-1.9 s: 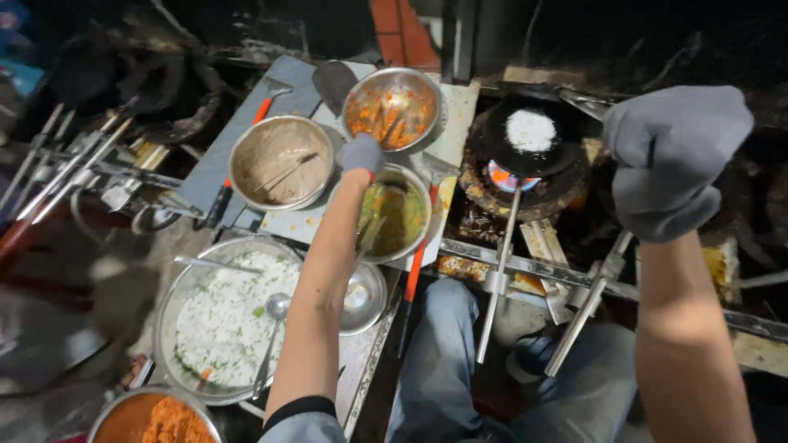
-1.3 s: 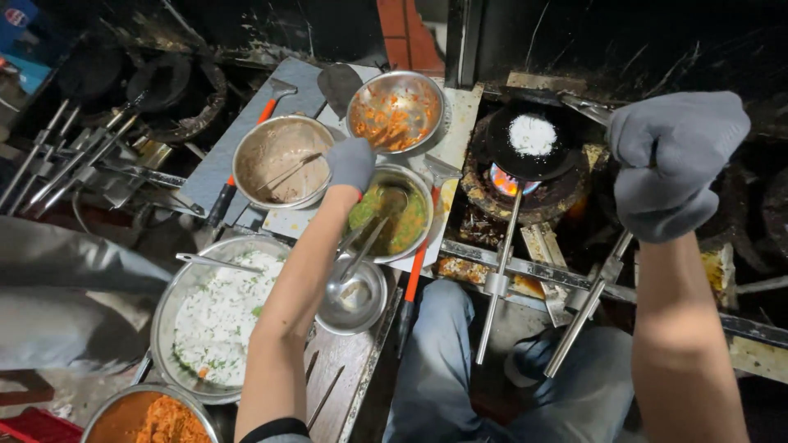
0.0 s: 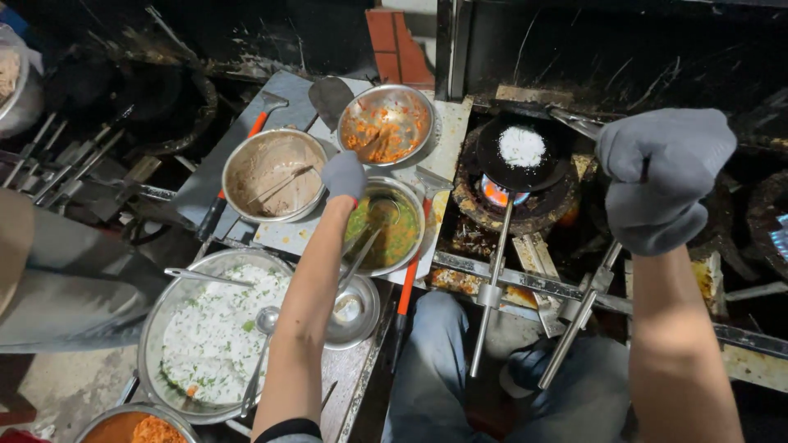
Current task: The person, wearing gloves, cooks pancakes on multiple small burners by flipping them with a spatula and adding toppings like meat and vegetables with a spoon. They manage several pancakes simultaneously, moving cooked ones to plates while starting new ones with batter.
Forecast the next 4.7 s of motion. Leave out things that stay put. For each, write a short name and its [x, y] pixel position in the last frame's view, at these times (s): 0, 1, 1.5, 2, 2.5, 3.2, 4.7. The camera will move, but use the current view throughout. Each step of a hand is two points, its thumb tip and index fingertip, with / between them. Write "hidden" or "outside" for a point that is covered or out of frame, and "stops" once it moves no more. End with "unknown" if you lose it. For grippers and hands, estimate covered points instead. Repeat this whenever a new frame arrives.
metal tongs with orange stains: [372, 145] [439, 152] [520, 152] [509, 139] [415, 134] [378, 150] [378, 150]
black long-handled pancake press: [523, 150] [548, 161] [598, 141] [603, 133] [599, 131] [536, 162] [513, 163]
left hand: [356, 163]/[356, 164] [416, 188]/[416, 174] [499, 182]/[495, 172] [490, 172]/[487, 162] [409, 167]/[399, 162] [507, 290]/[489, 262] [493, 311]/[471, 287]
right hand: [696, 188]/[650, 173] [723, 97]/[710, 134] [694, 76]/[701, 114] [673, 70]/[682, 112] [703, 98]/[712, 128] [498, 374]/[506, 366] [480, 300]/[483, 298]

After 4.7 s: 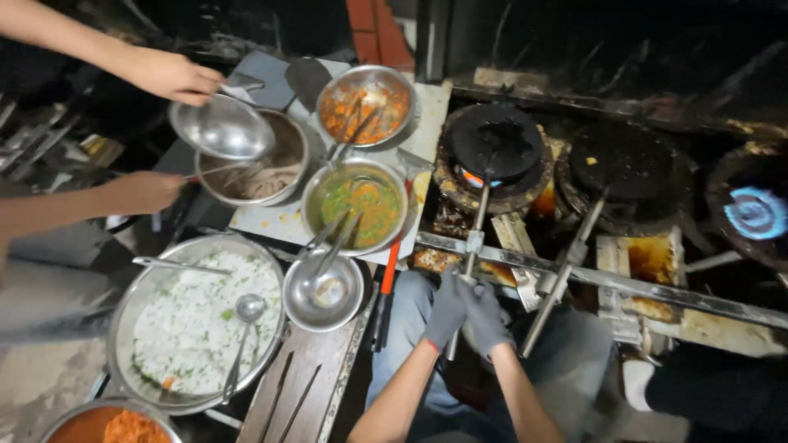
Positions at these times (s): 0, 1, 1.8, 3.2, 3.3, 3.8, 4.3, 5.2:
black long-handled pancake press: [495, 144] [511, 131] [504, 147] [505, 151] [505, 154] [504, 144] stops
left hand: [475, 291]/[454, 269] [466, 319]/[481, 318] [475, 330]/[465, 314] [478, 333]/[469, 315] stops
right hand: [462, 281]/[465, 279] [470, 271]/[462, 277] [459, 284]/[454, 296] [461, 286]/[457, 300] [462, 286]/[457, 300] [462, 281]/[459, 295] [463, 285]/[470, 292] [463, 282]/[470, 287]

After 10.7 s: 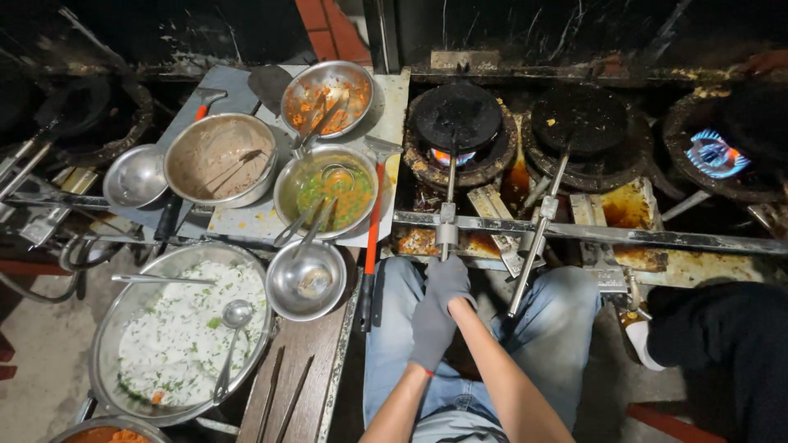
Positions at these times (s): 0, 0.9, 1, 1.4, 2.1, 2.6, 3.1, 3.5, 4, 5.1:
right hand: [433, 258]/[435, 268] [434, 259]/[434, 268] [433, 259]/[434, 268] [433, 260]/[434, 271] [432, 263]/[431, 274] [434, 260]/[434, 272] [435, 261]/[434, 272] [432, 263]/[435, 275] [432, 239]/[437, 256] [432, 226]/[437, 247]

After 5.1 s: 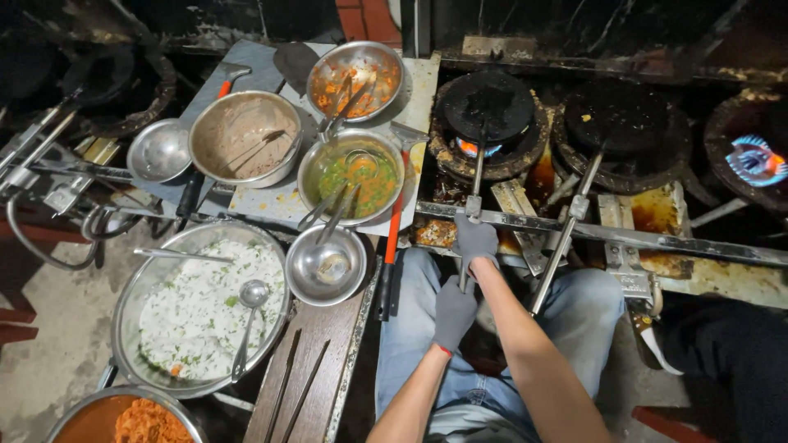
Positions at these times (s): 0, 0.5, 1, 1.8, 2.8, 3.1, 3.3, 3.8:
black long-handled pancake press: [488, 108] [486, 106] [482, 122] [488, 103] [504, 93] stops
orange-handled spatula: [394, 231] [394, 231] [394, 231] [397, 226] [447, 205] [449, 214] [447, 209] [453, 170]
left hand: [473, 279]/[468, 286] [473, 289]/[467, 295] [473, 286]/[453, 266] [398, 291]/[373, 272] [422, 268]/[417, 251] [425, 273]/[447, 278] [431, 266]/[433, 264] [435, 199]/[441, 186]
right hand: [459, 214]/[461, 235] [457, 232]/[454, 251] [457, 234]/[456, 246] [447, 320]/[449, 310] [545, 5]/[548, 24] [543, 14]/[547, 30] [538, 15]/[542, 31] [536, 14]/[541, 31]

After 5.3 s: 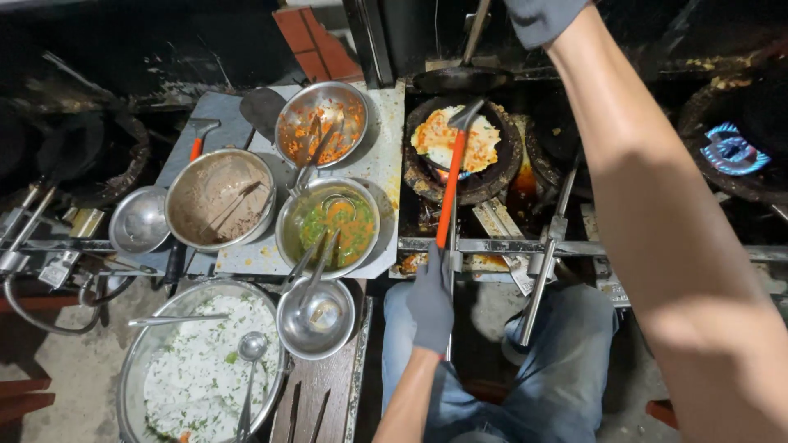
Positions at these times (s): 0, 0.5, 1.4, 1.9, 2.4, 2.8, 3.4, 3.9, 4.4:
black long-handled pancake press: [457, 135] [459, 130] [426, 147] [404, 129] [393, 121] [379, 122] [357, 133] [383, 130] [374, 131]
orange-handled spatula: [449, 197] [443, 198] [373, 218] [383, 223] stops
metal meat tongs: [234, 207] [234, 207] [234, 207] [234, 207] [234, 207] [218, 197] [225, 208] [224, 218] [228, 183]
left hand: [445, 265]/[433, 243] [438, 276]/[424, 251] [399, 297]/[372, 268] [219, 209]/[223, 213] [258, 192]/[259, 190] [197, 216]/[198, 213] [191, 230]/[210, 232] [179, 243]/[202, 238] [173, 198]/[202, 193]
right hand: [485, 27]/[493, 49] [481, 30]/[488, 55] [478, 71]/[484, 96] [440, 274]/[455, 272] [446, 276]/[455, 274] [432, 270]/[442, 276] [411, 261]/[433, 286] [440, 266]/[461, 272] [416, 130]/[438, 155]

